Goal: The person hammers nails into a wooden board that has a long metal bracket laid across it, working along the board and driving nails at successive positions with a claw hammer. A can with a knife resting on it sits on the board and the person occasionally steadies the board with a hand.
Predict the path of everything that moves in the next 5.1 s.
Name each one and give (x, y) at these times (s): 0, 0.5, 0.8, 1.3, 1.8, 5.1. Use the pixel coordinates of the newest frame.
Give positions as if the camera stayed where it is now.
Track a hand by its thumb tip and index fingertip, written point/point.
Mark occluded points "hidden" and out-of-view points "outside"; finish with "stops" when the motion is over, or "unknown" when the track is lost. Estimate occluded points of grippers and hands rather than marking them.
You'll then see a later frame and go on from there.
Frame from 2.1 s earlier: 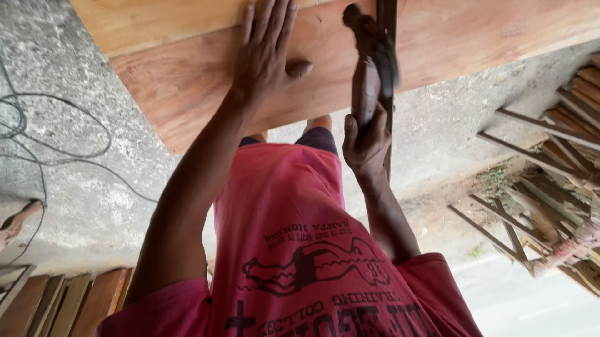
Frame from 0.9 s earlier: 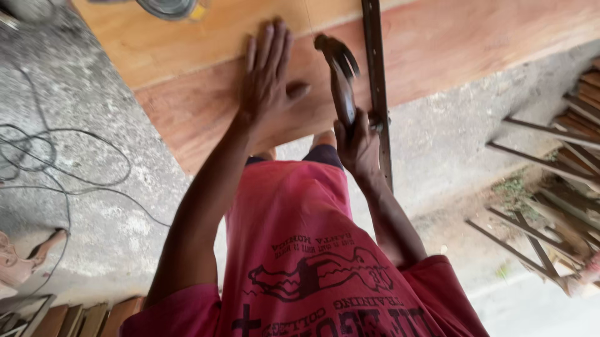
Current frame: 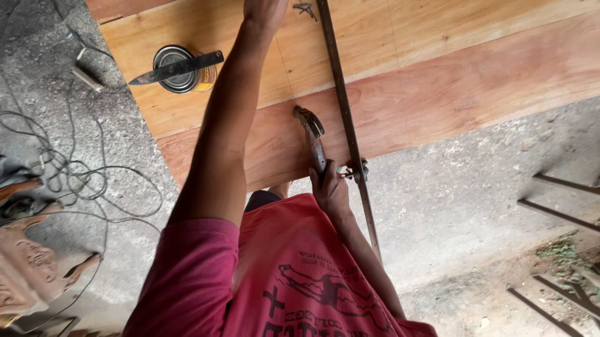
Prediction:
claw hammer: (314, 140) (354, 151) (369, 171) (354, 183) (352, 186) (351, 194)
right hand: (312, 170)/(324, 165) (346, 188)/(349, 185) (359, 204)/(360, 208) (342, 219)/(345, 222) (337, 225)/(342, 224) (338, 217)/(355, 205)

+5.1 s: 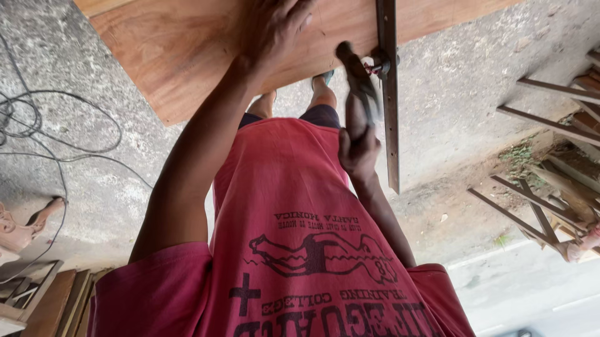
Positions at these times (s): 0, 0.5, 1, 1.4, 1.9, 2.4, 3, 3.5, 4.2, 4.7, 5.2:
claw hammer: (359, 92) (359, 69) (343, 68) (369, 63) (453, 7) outside (436, 0) outside (403, 23) (389, 21) outside
right hand: (343, 122)/(363, 105) (347, 117)/(362, 106) (347, 113)/(361, 106) (357, 106)/(371, 99) (423, 55)/(446, 49) (421, 40)/(437, 32) (416, 37)/(431, 31) (440, 30)/(439, 35) (379, 78)/(377, 84) (365, 81)/(368, 79) (338, 48)/(360, 28)

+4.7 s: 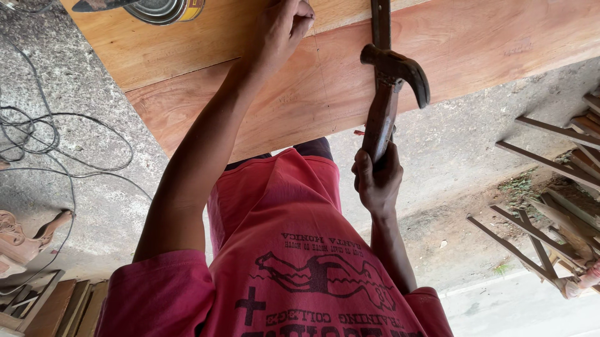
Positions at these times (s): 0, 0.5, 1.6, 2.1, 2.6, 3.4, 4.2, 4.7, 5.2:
claw hammer: (385, 101) (350, 73) (362, 72) (346, 56) (339, 61) (348, 71) (362, 89) (440, 105) (433, 75)
left hand: (314, 17)/outside (314, 22)/outside (293, 19)/(291, 2) (293, 17)/(290, 3) (295, 18)/(290, 9) (292, 17)/outside outside unknown
right hand: (362, 151)/(366, 144) (339, 120)/(359, 102) (346, 119)/(370, 98) (343, 113)/(361, 95) (342, 112)/(360, 98) (338, 110)/(357, 98) (352, 129)/(367, 116) (411, 141)/(407, 145) (411, 124)/(401, 130)

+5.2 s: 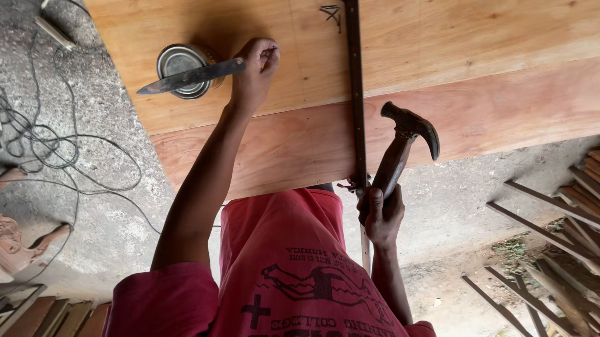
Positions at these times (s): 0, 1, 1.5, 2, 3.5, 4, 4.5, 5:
claw hammer: (397, 152) (361, 117) (326, 72) (334, 73) (333, 83) (325, 75) (335, 77) (325, 80)
small metal nail: (275, 48) (294, 34) (294, 39) (295, 39) (302, 45) (296, 38) stops
left hand: (281, 49)/(278, 45) (301, 36)/outside (303, 40)/(291, 3) (301, 47)/(289, 1) (312, 45)/(300, 44) (296, 55)/(284, 31) stops
right hand: (377, 189)/(373, 191) (344, 160)/(348, 164) (323, 118)/(335, 108) (328, 121)/(345, 106) (325, 122)/(340, 107) (327, 121)/(345, 104) (324, 121)/(342, 106) (319, 120)/(339, 108)

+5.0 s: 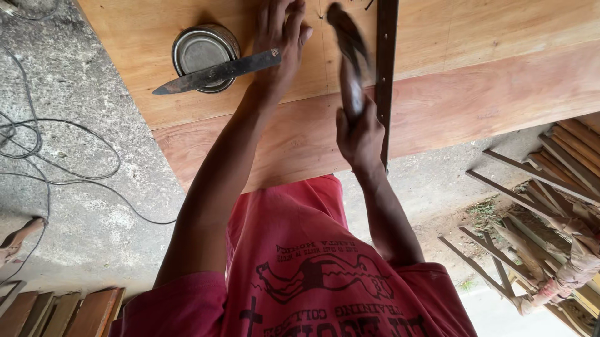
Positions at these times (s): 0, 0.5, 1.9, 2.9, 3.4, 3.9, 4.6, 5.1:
claw hammer: (350, 64) (377, 57) hidden hidden hidden (399, 12) (382, 45) (381, 42)
tin can: (205, 59) (205, 59) (171, 43) (164, 56) stops
knife with dark handle: (217, 72) (217, 72) (189, 62) (183, 67) stops
left hand: (312, 30)/(302, 2) (302, 26)/outside (213, 79)/(201, 39) (303, 112)/(288, 62) (303, 111)/(287, 61) (316, 89)/(289, 49) (325, 88)/(301, 29) (326, 90)/(301, 30)
right hand: (341, 108)/(363, 94) (380, 100)/(358, 106) unknown

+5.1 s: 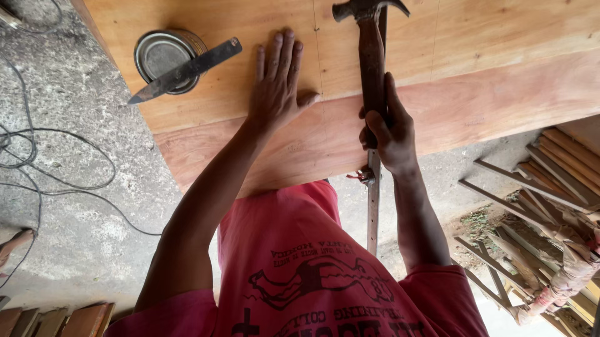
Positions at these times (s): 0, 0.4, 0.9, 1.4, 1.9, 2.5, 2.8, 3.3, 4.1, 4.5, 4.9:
claw hammer: (371, 51) (370, 60) (356, 56) (369, 63) (345, 64) (361, 72) (361, 74) (340, 66) (439, 157) (443, 149) (451, 138)
left hand: (320, 98)/(296, 42) (320, 98)/(294, 40) (319, 97)/(295, 40) (321, 97)/(296, 40) (320, 98)/(294, 43) (319, 96)/(294, 40) (319, 96)/(292, 40) (318, 92)/(293, 37) (333, 14)/(336, 9) outside outside
right hand: (372, 114)/(389, 75) (358, 124)/(362, 115) (363, 107)/(367, 102) (354, 117)/(372, 98) (339, 114)/(359, 96) (341, 112)/(363, 94) (345, 112)/(365, 95) (333, 108)/(348, 97) (411, 182)/(411, 182) (424, 175)/(422, 175) (435, 163)/(430, 165)

